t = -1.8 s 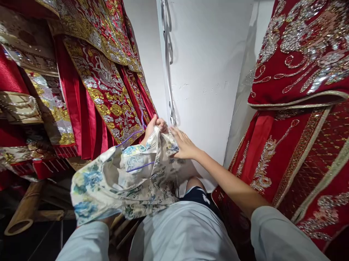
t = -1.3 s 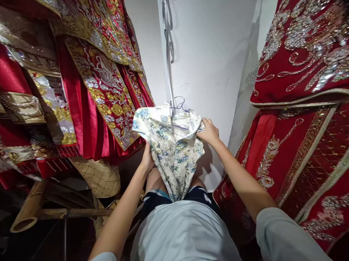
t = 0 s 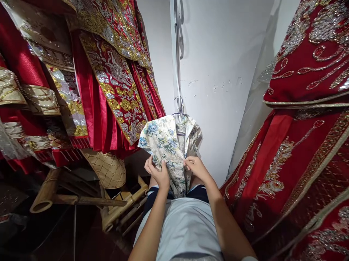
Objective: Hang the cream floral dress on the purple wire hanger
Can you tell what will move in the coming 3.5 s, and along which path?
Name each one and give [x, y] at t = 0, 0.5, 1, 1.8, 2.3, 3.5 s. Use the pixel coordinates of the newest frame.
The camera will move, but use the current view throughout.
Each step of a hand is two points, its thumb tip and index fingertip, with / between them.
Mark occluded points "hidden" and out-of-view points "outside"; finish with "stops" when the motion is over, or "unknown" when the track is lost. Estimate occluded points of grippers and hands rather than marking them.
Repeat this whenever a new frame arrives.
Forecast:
cream floral dress: [173, 151] [175, 148] [180, 151] [183, 151] [192, 165] [171, 155]
left hand: [164, 160]/[154, 156] [183, 165]/[184, 168] [177, 139]/[178, 132] unknown
right hand: [183, 159]/[184, 166] [186, 146]/[186, 149] [182, 124]/[181, 128] [192, 148]/[192, 152] [206, 146]/[204, 151] [188, 133]/[192, 137]

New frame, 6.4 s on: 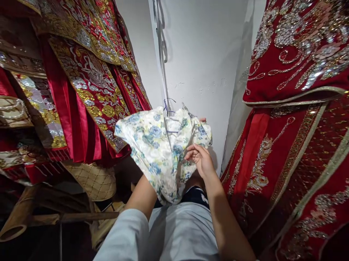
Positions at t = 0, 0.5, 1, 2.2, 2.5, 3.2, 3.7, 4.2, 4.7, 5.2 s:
cream floral dress: [165, 151] [163, 155] [165, 155] [168, 155] [171, 158] [168, 153] [181, 163] [174, 179] [167, 169] [170, 164]
purple wire hanger: hidden [164, 124] [164, 124] [164, 124] [164, 124] [164, 124] [164, 124] [164, 124] [164, 124] [174, 129]
right hand: [193, 144]/[187, 150] [169, 161]/[175, 167] [170, 163]/[172, 167] [170, 131]/[170, 133] [168, 128]/[167, 130] [171, 154]/[172, 157] [180, 152]/[181, 155] [174, 165]/[176, 164] [178, 137]/[176, 138] [185, 140]/[182, 140]

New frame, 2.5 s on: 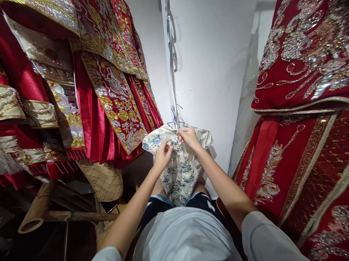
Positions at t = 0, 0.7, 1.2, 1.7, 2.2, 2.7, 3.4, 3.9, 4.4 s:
cream floral dress: [179, 161] [175, 156] [189, 166] [182, 182] [174, 172] [177, 167] [179, 161] [180, 156] [178, 157]
purple wire hanger: [176, 122] [176, 122] [176, 122] [176, 122] [176, 122] [185, 133] [179, 127] [177, 123] [176, 128]
left hand: [175, 153]/[176, 149] [137, 138]/[138, 137] [175, 152]/[176, 153] [183, 159]/[187, 160] [153, 164]/[149, 168] [157, 133]/[160, 132] [154, 134]/[158, 133] unknown
right hand: [177, 131]/[176, 134] [179, 157]/[179, 160] [187, 156]/[188, 158] [183, 168]/[184, 167] [185, 141]/[184, 142] [192, 144]/[190, 144] [206, 132]/[206, 132] [197, 129]/[195, 129] [214, 125]/[202, 127]

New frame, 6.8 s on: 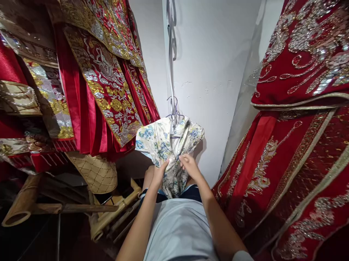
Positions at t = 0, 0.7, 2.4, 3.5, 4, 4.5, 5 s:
cream floral dress: [171, 151] [171, 150] [177, 151] [187, 160] [182, 158] [170, 160] [174, 158]
right hand: [180, 154]/[181, 159] [179, 164]/[179, 169] [182, 151]/[182, 155] [185, 133]/[184, 129] [188, 124]/[188, 118] [189, 134]/[192, 139] [193, 133]/[200, 138]

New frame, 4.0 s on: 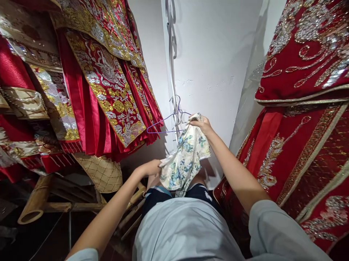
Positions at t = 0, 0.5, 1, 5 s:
cream floral dress: [184, 158] [173, 160] [176, 158] [169, 152]
left hand: [160, 172]/[161, 172] [140, 143]/[146, 144] [143, 135]/[146, 134] [164, 158]/[162, 153]
right hand: [190, 123]/[190, 118] [191, 134]/[195, 138] [195, 133]/[202, 138] [182, 159]/[183, 166]

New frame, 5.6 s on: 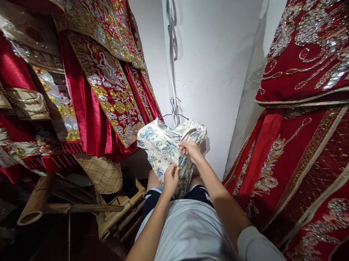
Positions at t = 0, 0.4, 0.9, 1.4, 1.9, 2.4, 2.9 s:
cream floral dress: [172, 152] [172, 150] [176, 156] [179, 152] [184, 175] [179, 167] [175, 161]
purple wire hanger: [173, 119] [173, 119] [173, 119] [173, 119] [173, 119] [173, 119] [179, 125]
left hand: [179, 167]/[180, 170] [174, 164]/[173, 163] [169, 118]/[170, 121] [150, 149]/[149, 154] [189, 147]/[190, 148] [167, 166]/[159, 170] [147, 143]/[148, 143]
right hand: [179, 144]/[179, 146] [175, 122]/[175, 123] [173, 132]/[175, 134] [182, 156]/[184, 160] [183, 163]/[182, 157] [189, 138]/[186, 131] [192, 136]/[194, 138]

